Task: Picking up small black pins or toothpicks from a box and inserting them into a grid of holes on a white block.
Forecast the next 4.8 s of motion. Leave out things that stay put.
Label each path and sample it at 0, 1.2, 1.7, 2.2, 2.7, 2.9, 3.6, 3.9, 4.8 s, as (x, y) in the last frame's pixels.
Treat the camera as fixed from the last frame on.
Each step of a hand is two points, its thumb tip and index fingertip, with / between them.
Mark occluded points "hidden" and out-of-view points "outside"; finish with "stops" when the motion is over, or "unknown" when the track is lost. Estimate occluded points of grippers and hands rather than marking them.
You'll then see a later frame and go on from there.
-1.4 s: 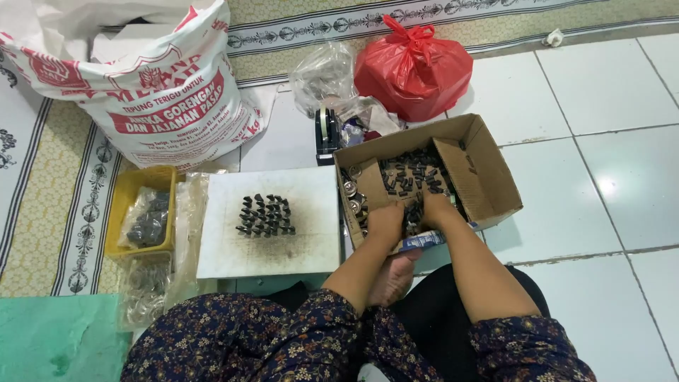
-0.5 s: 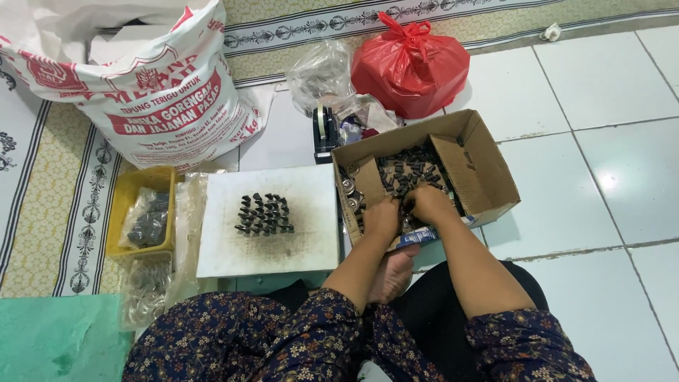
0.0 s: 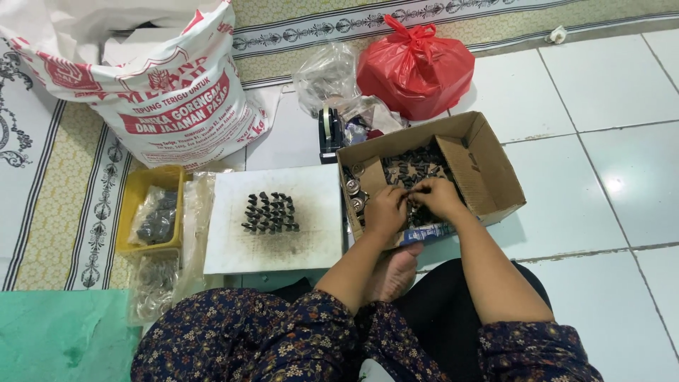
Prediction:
small black pin: (407, 193) (353, 243) (343, 248) (346, 249) (355, 254) (355, 256) (299, 214) (299, 212) hidden
left hand: (404, 198)/(405, 192) (356, 246)/(353, 239) (343, 250)/(343, 245) (344, 252)/(345, 248) (351, 257)/(351, 252) (351, 257)/(351, 254) (288, 233)/(283, 207) (289, 235)/(284, 202) (388, 213)/(393, 206)
right hand: (413, 196)/(414, 190) (359, 241)/(365, 222) (347, 249)/(343, 239) (350, 257)/(345, 248) (357, 255)/(357, 247) (356, 256)/(357, 247) (307, 216)/(302, 208) (305, 217)/(298, 210) (434, 219)/(435, 204)

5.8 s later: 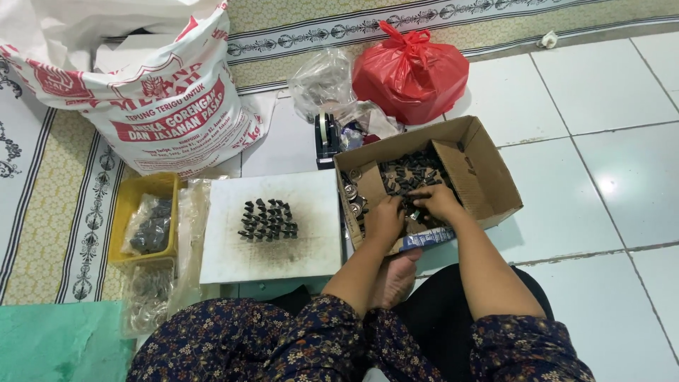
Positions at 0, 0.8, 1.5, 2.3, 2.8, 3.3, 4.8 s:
small black pin: hidden (409, 190) (413, 188) (382, 210) (351, 241) (329, 287) (311, 274)
left hand: (400, 211)/(401, 200) (406, 194)/(403, 189) (409, 193)/(405, 190) (379, 203)/(380, 205) (349, 235)/(351, 235) (327, 281)/(330, 281) (310, 270)/(311, 267)
right hand: (413, 202)/(411, 194) (417, 188)/(418, 181) (417, 186)/(416, 184) (405, 198)/(411, 186) (360, 246)/(355, 237) (330, 300)/(325, 286) (312, 277)/(308, 269)

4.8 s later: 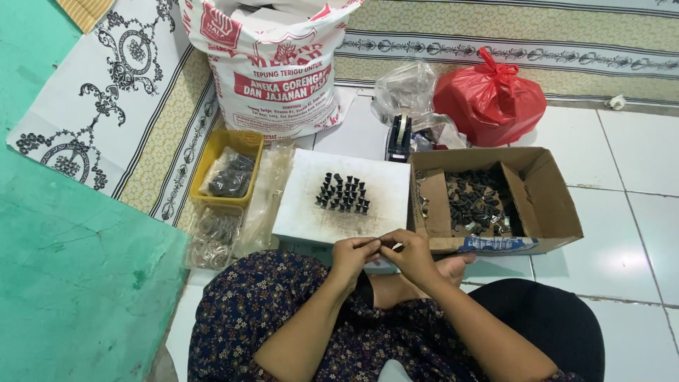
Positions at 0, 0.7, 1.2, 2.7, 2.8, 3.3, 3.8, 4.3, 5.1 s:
small black pin: (380, 244) (359, 214) (368, 195) hidden hidden hidden hidden hidden hidden
small black pin: hidden hidden hidden hidden hidden (467, 204) (468, 210) (442, 220) (422, 236)
left hand: (382, 240)/(377, 240) (366, 218)/(359, 210) (362, 204)/(370, 179) (458, 232)/(456, 222) (460, 228)/(461, 214) (470, 208)/(464, 203) (473, 215)/(469, 210) (439, 230)/(438, 223) (416, 241)/(417, 235)
right hand: (381, 247)/(379, 239) (382, 214)/(382, 205) (371, 199)/(368, 192) (461, 219)/(458, 219) (458, 218)/(458, 218) (478, 202)/(476, 201) (470, 208)/(469, 207) (450, 216)/(452, 212) (429, 242)/(424, 233)

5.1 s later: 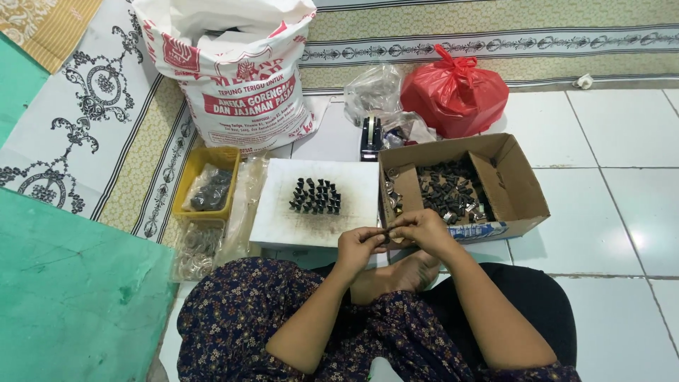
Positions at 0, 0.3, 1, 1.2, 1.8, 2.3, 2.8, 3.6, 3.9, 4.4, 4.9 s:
small black pin: (386, 231) (386, 237) (374, 231) (364, 209) (335, 189) (337, 183) hidden hidden hidden hidden hidden
left hand: (382, 237)/(384, 231) (382, 240)/(383, 234) (374, 233)/(374, 230) (360, 211)/(361, 208) (323, 191)/(329, 165) (325, 193)/(331, 168) (372, 198)/(376, 183) (426, 214)/(430, 202) (427, 205)/(430, 192) (432, 200)/(433, 193) (429, 208)/(424, 199)
right hand: (391, 236)/(387, 228) (389, 236)/(389, 230) (376, 230)/(374, 225) (370, 216)/(370, 204) (345, 190)/(345, 182) (347, 188)/(341, 178) (448, 187)/(450, 179) (439, 212)/(435, 202) (438, 204)/(440, 197) (440, 201)/(443, 195) (433, 205)/(432, 203)

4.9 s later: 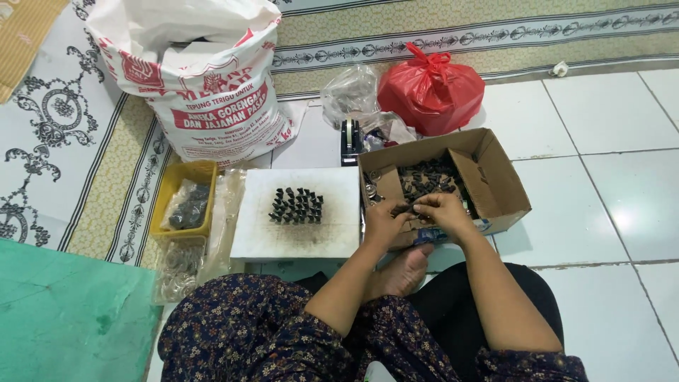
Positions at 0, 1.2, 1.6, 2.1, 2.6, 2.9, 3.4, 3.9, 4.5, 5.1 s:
small black pin: (406, 208) (358, 234) (353, 232) (354, 238) (360, 246) (359, 246) (337, 219) (317, 186) (319, 187) hidden
left hand: (411, 212)/(405, 204) (354, 234)/(358, 232) (350, 235)/(353, 233) (352, 238)/(352, 237) (357, 243)/(358, 243) (355, 244)/(356, 243) (334, 217)/(334, 215) (305, 186)/(310, 174) (306, 188)/(311, 173) (397, 202)/(401, 191)
right hand: (414, 209)/(414, 206) (372, 227)/(376, 211) (357, 230)/(355, 222) (356, 242)/(353, 236) (363, 247)/(362, 239) (362, 246)/(361, 240) (340, 223)/(342, 216) (328, 189)/(327, 186) (328, 189)/(328, 185) (452, 212)/(453, 206)

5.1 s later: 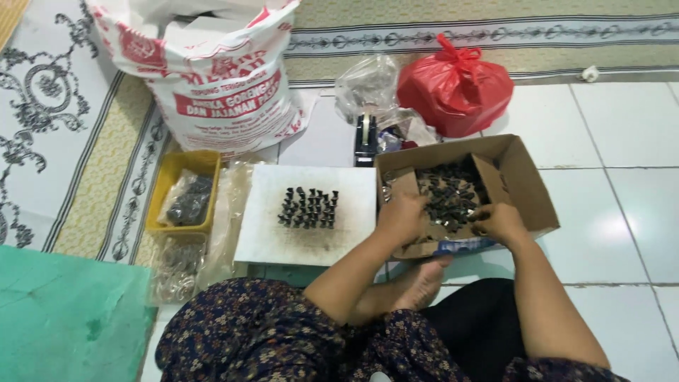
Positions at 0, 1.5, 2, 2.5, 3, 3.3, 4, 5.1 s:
small black pin: hidden (429, 210) (436, 203) (436, 214) (406, 223) (406, 224) (398, 244) (357, 217)
left hand: (420, 215)/(425, 203) (433, 218)/(429, 209) (438, 205)/(437, 201) (433, 216)/(427, 209) (405, 229)/(401, 221) (405, 230)/(401, 224) (396, 248)/(394, 243) (354, 217)/(354, 213)
right hand: (474, 225)/(474, 219) (434, 209)/(436, 206) (446, 200)/(444, 199) (449, 207)/(451, 203) (420, 225)/(422, 213) (415, 228)/(414, 217) (404, 250)/(400, 241) (361, 220)/(361, 211)

